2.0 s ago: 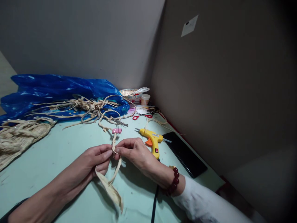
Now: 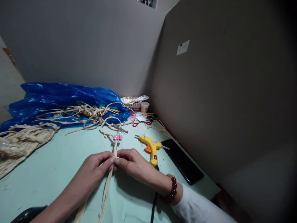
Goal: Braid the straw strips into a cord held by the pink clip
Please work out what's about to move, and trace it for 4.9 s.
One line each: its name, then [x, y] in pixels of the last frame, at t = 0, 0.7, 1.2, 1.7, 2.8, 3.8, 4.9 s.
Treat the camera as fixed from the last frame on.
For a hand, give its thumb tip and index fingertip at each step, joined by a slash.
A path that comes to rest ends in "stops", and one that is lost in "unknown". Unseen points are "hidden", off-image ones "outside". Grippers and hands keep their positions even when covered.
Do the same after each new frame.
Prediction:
left hand: [119, 158]/[117, 167] [114, 156]/[114, 166] [118, 160]/[116, 176] [120, 170]/[121, 179] [116, 162]/[108, 173] [118, 163]/[115, 171] [120, 168]/[114, 178]
right hand: [113, 160]/[113, 170] [115, 157]/[112, 161] [119, 162]/[118, 173] [116, 162]/[119, 172] [118, 168]/[124, 174] [109, 175]/[110, 150] [115, 163]/[114, 168]

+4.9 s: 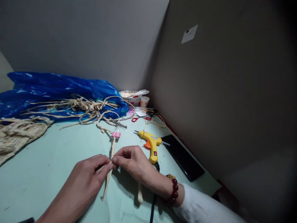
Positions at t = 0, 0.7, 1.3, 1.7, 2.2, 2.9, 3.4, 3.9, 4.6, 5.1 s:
left hand: [118, 165]/[111, 175] [120, 179]/[122, 182] [117, 160]/[116, 160] [115, 159]/[111, 167] [112, 162]/[108, 173] [116, 159]/[113, 169] [115, 163]/[112, 175] [115, 165]/[110, 180] [115, 160]/[108, 168] [117, 160]/[110, 170]
right hand: [113, 160]/[111, 165] [113, 161]/[112, 165] [114, 159]/[109, 165] [116, 160]/[114, 166] [113, 171]/[117, 178] [110, 162]/[111, 167] [116, 158]/[120, 170] [112, 159]/[110, 168] [116, 163]/[115, 171] [111, 183]/[113, 183]

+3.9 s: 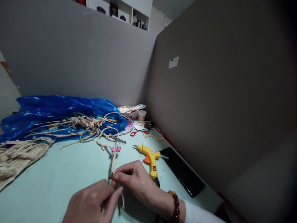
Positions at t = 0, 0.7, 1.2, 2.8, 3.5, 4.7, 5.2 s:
braided straw cord: [113, 167] [113, 172] [114, 173] [114, 167] [111, 170] hidden hidden
left hand: [116, 183]/[110, 201] [115, 177]/[108, 187] [118, 178]/[111, 189] [117, 184]/[115, 197] [118, 179]/[110, 188] unknown
right hand: [113, 176]/[111, 186] [117, 180]/[115, 190] [112, 203]/[114, 203] [114, 174]/[111, 178] [119, 177]/[115, 181] [137, 152]/[135, 155] [156, 135]/[153, 137]

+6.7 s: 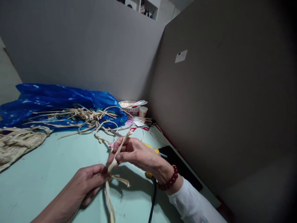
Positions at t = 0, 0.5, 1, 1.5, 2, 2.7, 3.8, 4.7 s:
braided straw cord: [107, 178] [109, 170] stops
single straw strip: [119, 151] [119, 153] [119, 157] [118, 159] [119, 159] [122, 163] [139, 161] [109, 175]
left hand: [115, 171]/[110, 180] [114, 171]/[110, 175] [114, 172]/[111, 175] [114, 172]/[109, 178] [113, 172]/[106, 183] [114, 175]/[107, 184] [114, 175]/[112, 179] [112, 172]/[113, 173]
right hand: [115, 160]/[116, 151] [110, 168]/[116, 157] [114, 170]/[116, 154] [110, 172]/[113, 159] [124, 142]/[123, 145] [135, 127]/[128, 132] [128, 138]/[130, 135] [111, 174]/[113, 173]

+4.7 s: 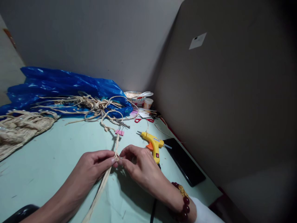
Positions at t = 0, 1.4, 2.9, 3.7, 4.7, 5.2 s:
left hand: [119, 158]/[120, 159] [120, 159]/[117, 171] [120, 155]/[119, 156] [119, 158]/[116, 156] [121, 179]/[124, 180] [124, 162]/[122, 167]
right hand: [119, 160]/[121, 158] [121, 165]/[125, 170] [116, 160]/[117, 158] [118, 159]/[117, 171] [117, 161]/[112, 168] [119, 162]/[113, 173]

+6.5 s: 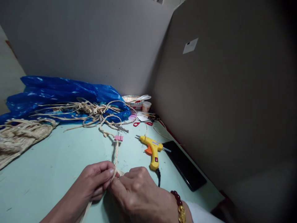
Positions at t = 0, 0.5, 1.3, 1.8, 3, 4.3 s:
left hand: [120, 166]/[115, 178] [116, 176]/[114, 180] [120, 178]/[110, 206] unknown
right hand: [117, 194]/[115, 192] [112, 177]/[114, 178] [118, 168]/[117, 184] [114, 167]/[111, 178] [117, 189]/[119, 196] [121, 178]/[121, 185]

